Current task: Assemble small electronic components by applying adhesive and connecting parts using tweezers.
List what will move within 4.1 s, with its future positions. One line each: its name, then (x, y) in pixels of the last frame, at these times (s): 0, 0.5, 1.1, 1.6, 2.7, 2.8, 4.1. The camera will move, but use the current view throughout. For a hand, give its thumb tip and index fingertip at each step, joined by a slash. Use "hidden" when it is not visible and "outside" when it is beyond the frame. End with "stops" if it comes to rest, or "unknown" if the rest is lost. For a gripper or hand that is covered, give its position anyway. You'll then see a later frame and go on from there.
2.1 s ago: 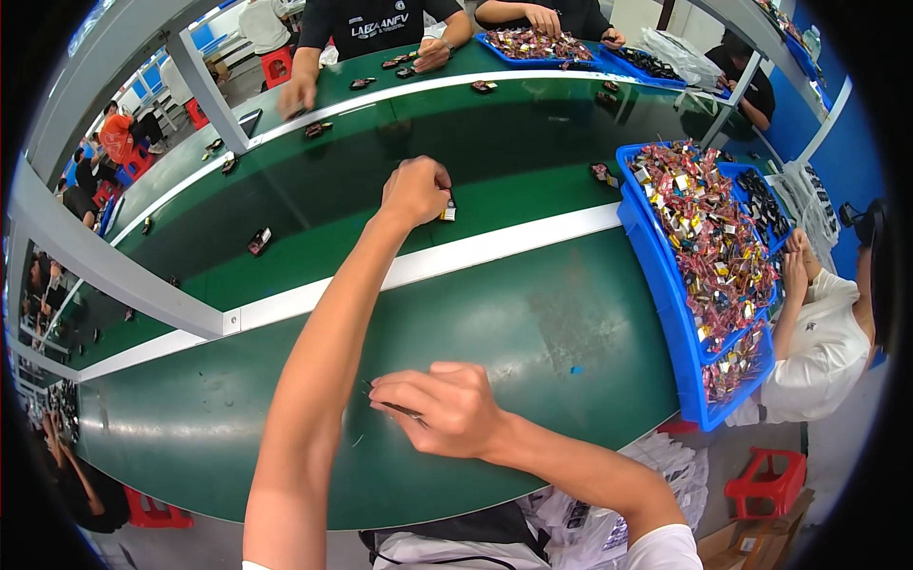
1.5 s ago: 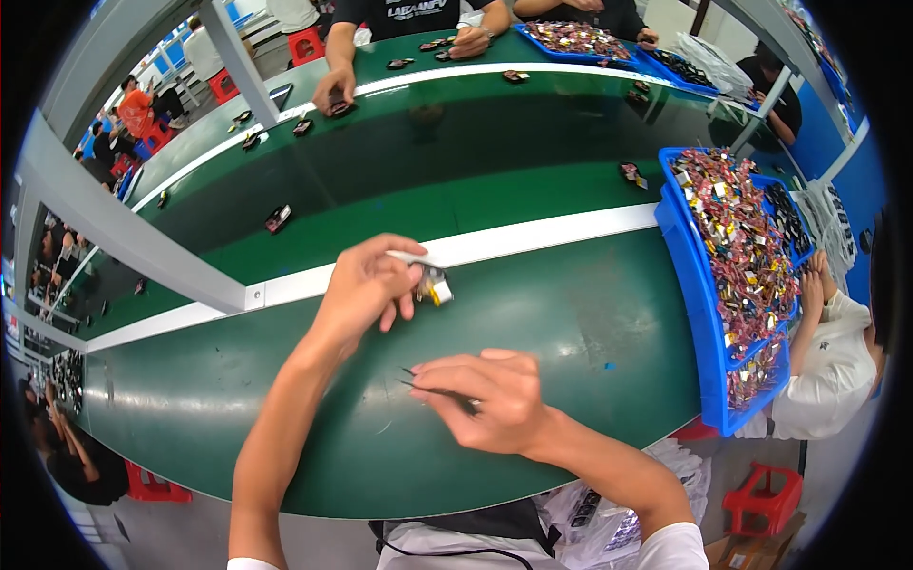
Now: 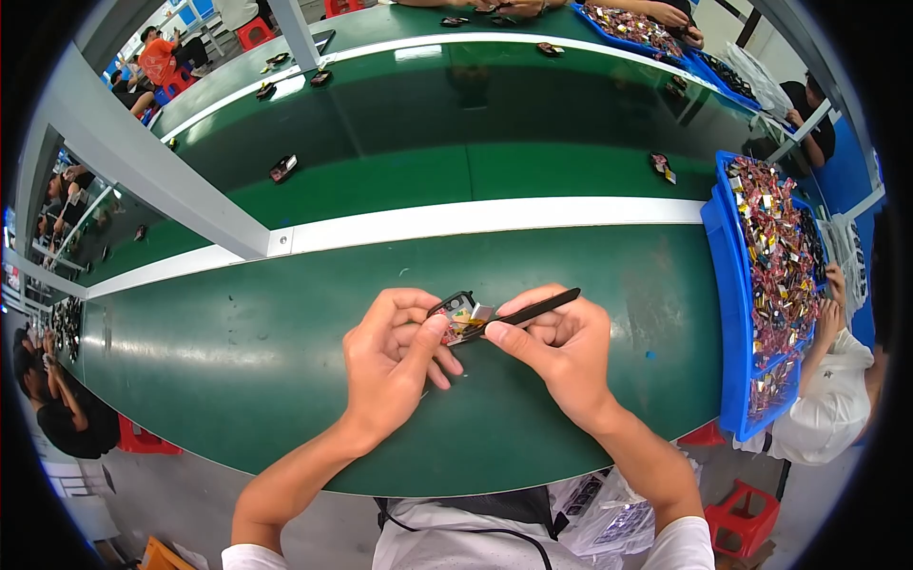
black tweezers: (531, 311) (536, 313) (539, 340) (541, 337) (533, 360) (533, 362) (504, 351)
black casing with circuit board and battery: (461, 318) (464, 318) (463, 330) (463, 327) (460, 326) (460, 326) (342, 153)
left hand: (440, 317)/(438, 304) (445, 320)/(448, 300) (442, 324)/(457, 305) (442, 326)/(454, 304) (439, 323)/(451, 304) (439, 324)/(451, 305) (334, 144)/(320, 137)
right hand: (494, 328)/(504, 311) (498, 330)/(506, 317) (495, 347)/(507, 342) (497, 345)/(511, 338) (489, 355)/(496, 350) (490, 355)/(496, 352) (490, 341)/(494, 338)

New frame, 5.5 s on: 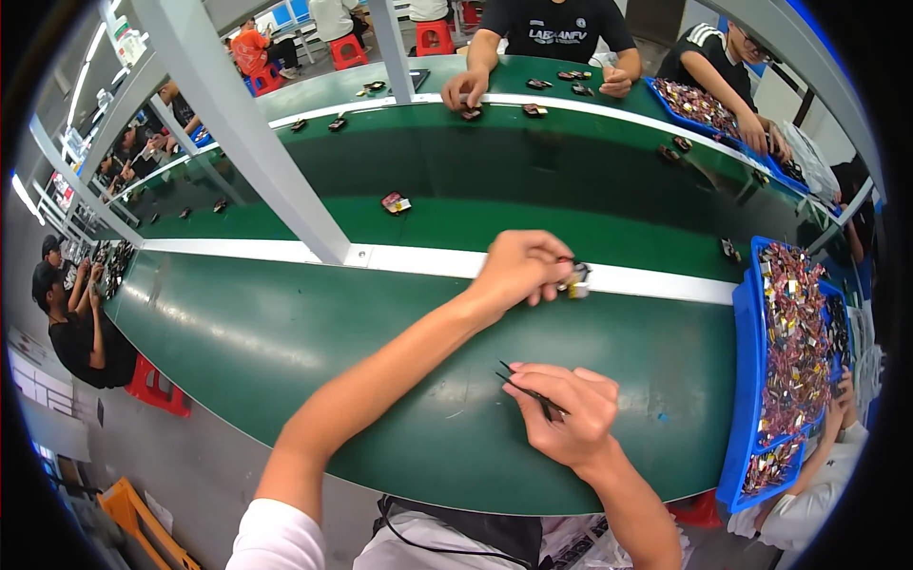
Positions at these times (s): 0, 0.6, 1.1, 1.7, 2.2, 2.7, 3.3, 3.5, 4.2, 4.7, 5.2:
black tweezers: (534, 393) (565, 362) (557, 373) (562, 363) (564, 358) (568, 356) (567, 368) stops
black casing with circuit board and battery: (573, 278) (487, 356) (494, 358) (497, 348) (503, 343) (502, 343) (509, 361) stops
left hand: (570, 264)/(567, 262) (480, 348)/(478, 344) (490, 360)/(486, 357) (487, 352)/(483, 349) (489, 357)/(482, 342) (490, 354)/(482, 342) (492, 350)/(508, 352) (491, 351)/(509, 355) (489, 356)/(508, 351) (488, 359)/(505, 345) (485, 357)/(502, 345)
right hand: (517, 384)/(523, 381) (536, 371)/(548, 356) (526, 379)/(538, 367) (532, 370)/(543, 359) (537, 364)/(546, 351) (540, 362)/(549, 352) (533, 376)/(543, 368) (531, 381)/(537, 376) (528, 381)/(538, 377) (529, 380)/(540, 371) (530, 379)/(540, 368)

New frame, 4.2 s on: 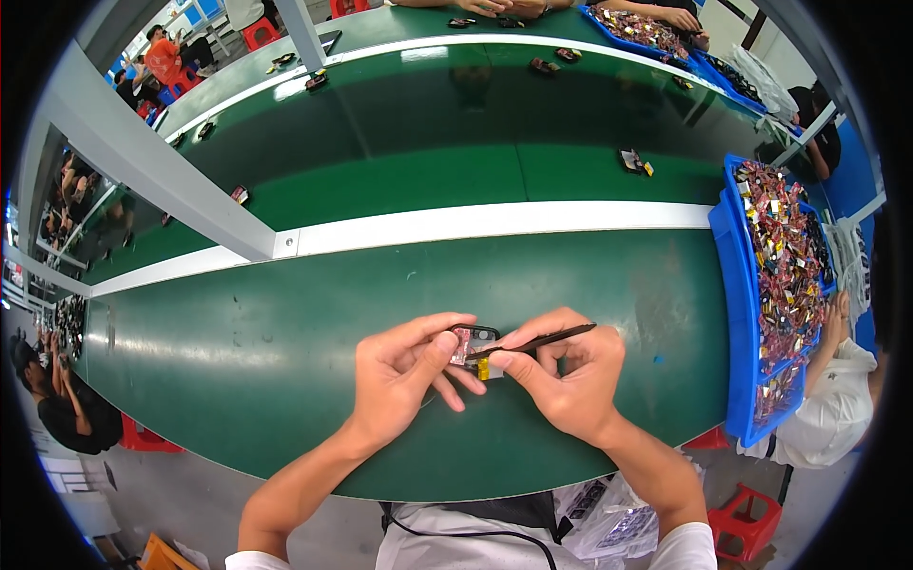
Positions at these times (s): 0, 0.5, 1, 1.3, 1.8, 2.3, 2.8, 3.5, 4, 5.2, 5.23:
black tweezers: (536, 342) (540, 339) (539, 336) (549, 340) (533, 367) (532, 380) (529, 380) (523, 347) (499, 369) (539, 322) (540, 321)
black casing with circuit board and battery: (474, 349) (475, 346) (472, 342) (464, 333) (465, 332) (471, 336) (465, 338) (357, 160) (323, 163) stops
black casing with circuit board and battery: (633, 162) (633, 162) (633, 162) (633, 162) (633, 162) (633, 162) (633, 162) (633, 162) (599, 154) (459, 333) (460, 334)
left hand: (450, 332)/(472, 319) (449, 336)/(467, 314) (446, 334)/(463, 315) (438, 329)/(455, 310) (437, 328)/(453, 308) (449, 331)/(462, 311) (460, 339)/(464, 317) (352, 160)/(352, 157) (539, 146)/(522, 142) (451, 311)/(449, 312) (450, 313)/(449, 313)
right hand: (502, 352)/(511, 346) (502, 351)/(513, 339) (503, 349)/(512, 335) (509, 347)/(520, 336) (495, 365)/(502, 356) (497, 366)/(500, 373) (498, 367)/(497, 372) (502, 337)/(513, 336) (486, 359)/(488, 359) (507, 338)/(518, 325) (506, 338)/(518, 324)

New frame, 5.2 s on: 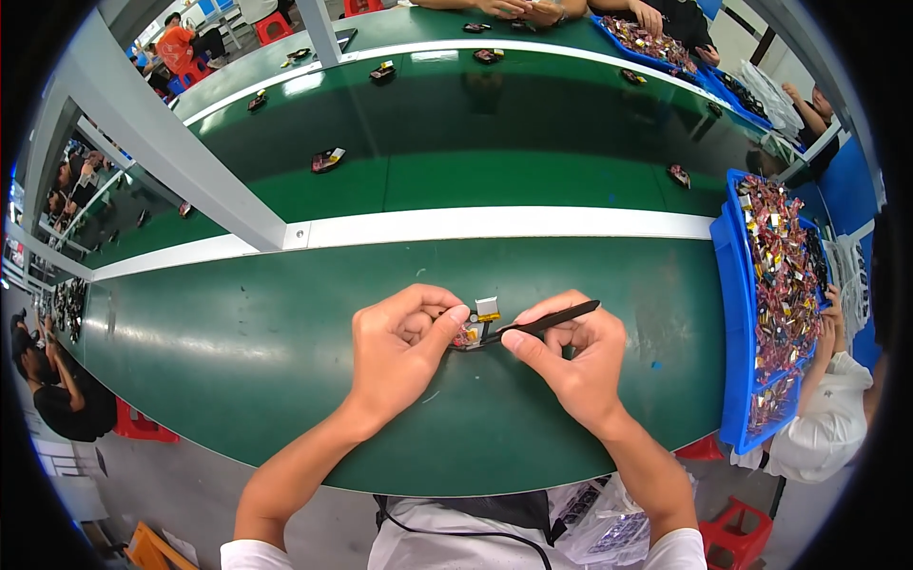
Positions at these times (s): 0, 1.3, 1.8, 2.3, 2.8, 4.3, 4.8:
black tweezers: (545, 321) (554, 310) (557, 335) (551, 354) (552, 336) (531, 354) (494, 384)
black casing with circuit board and battery: (472, 326) (481, 319) (487, 325) (484, 329) (486, 323) (362, 158) (335, 174)
black casing with circuit board and battery: (679, 175) (679, 175) (679, 175) (679, 175) (679, 175) (679, 175) (628, 161)
left hand: (458, 310)/(456, 310) (464, 315)/(480, 298) (459, 312)/(480, 300) (458, 316)/(478, 302) (466, 328)/(479, 299) (350, 153)/(343, 147) (582, 148)/(575, 149)
right hand: (512, 336)/(524, 323) (526, 322)/(534, 307) (517, 341)/(530, 334) (512, 350)/(520, 349) (514, 344)/(524, 337) (511, 340)/(520, 338) (479, 365)/(482, 361)

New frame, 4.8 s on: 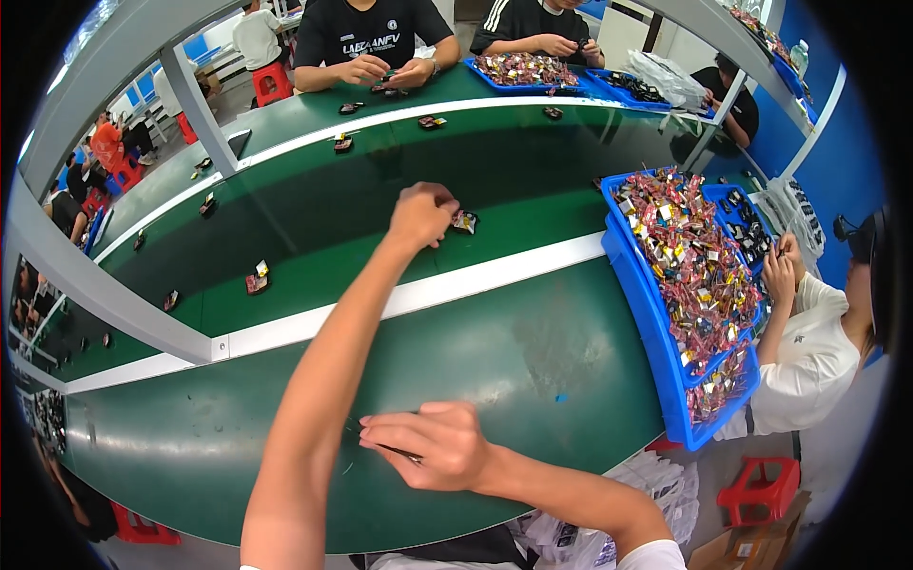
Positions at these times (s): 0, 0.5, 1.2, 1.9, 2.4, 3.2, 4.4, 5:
black tweezers: (392, 449) (394, 440) (419, 398) (426, 384) (425, 382) (431, 397) (428, 409) (430, 408)
black casing with circuit board and battery: (462, 221) (414, 268) (318, 402) (333, 396) (343, 398) (350, 402) stops
left hand: (454, 204)/(451, 205) (406, 244)/(404, 247) (344, 386)/(345, 369) (352, 391)/(352, 374) (356, 397)/(356, 376) (353, 393)/(368, 375) (353, 399)/(365, 385) (353, 398)/(364, 385)
right hand: (379, 435)/(372, 433) (385, 434)/(382, 433) (394, 411)/(400, 398) (402, 399)/(409, 381) (402, 397)/(408, 379) (404, 408)/(411, 399) (397, 416)/(406, 412) (401, 418)/(410, 411)

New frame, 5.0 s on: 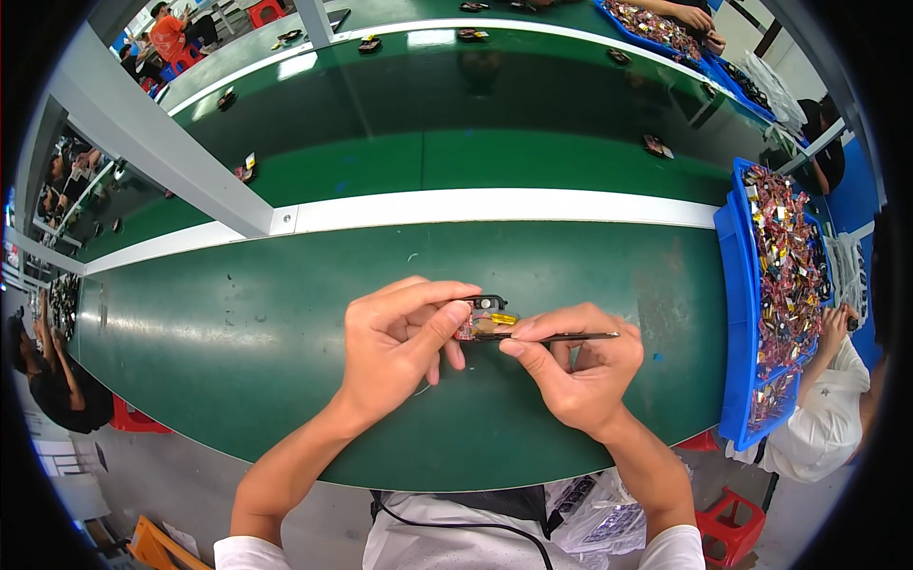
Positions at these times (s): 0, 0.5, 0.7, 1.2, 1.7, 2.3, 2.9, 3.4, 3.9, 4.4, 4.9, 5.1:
black tweezers: (551, 336) (549, 335) (546, 338) (538, 342) (537, 370) (518, 369) (497, 342) (473, 351) (477, 364) (545, 310) stops
black casing with circuit board and battery: (484, 318) (485, 326) (482, 325) (472, 315) (477, 315) (463, 319) (350, 145) (323, 153) stops
black casing with circuit board and battery: (656, 145) (656, 145) (656, 145) (656, 145) (656, 145) (656, 145) (656, 145) (649, 135) (683, 176) (466, 310) stops
left hand: (462, 306)/(476, 293) (463, 310)/(476, 299) (460, 311)/(474, 301) (450, 299)/(463, 289) (465, 309)/(474, 292) (465, 314)/(467, 297) (355, 102)/(345, 101) (574, 127)/(565, 127) (526, 160)/(518, 159) (447, 298)/(444, 287) (455, 302)/(454, 294) (458, 303)/(458, 293)
right hand: (511, 341)/(528, 335) (509, 339)/(522, 334) (506, 341)/(519, 335) (503, 342)/(515, 334) (509, 352)/(504, 353) (500, 354)/(497, 354) (484, 331)/(490, 326) (466, 346)/(469, 339) (472, 353)/(472, 348) (511, 322)/(521, 309) stops

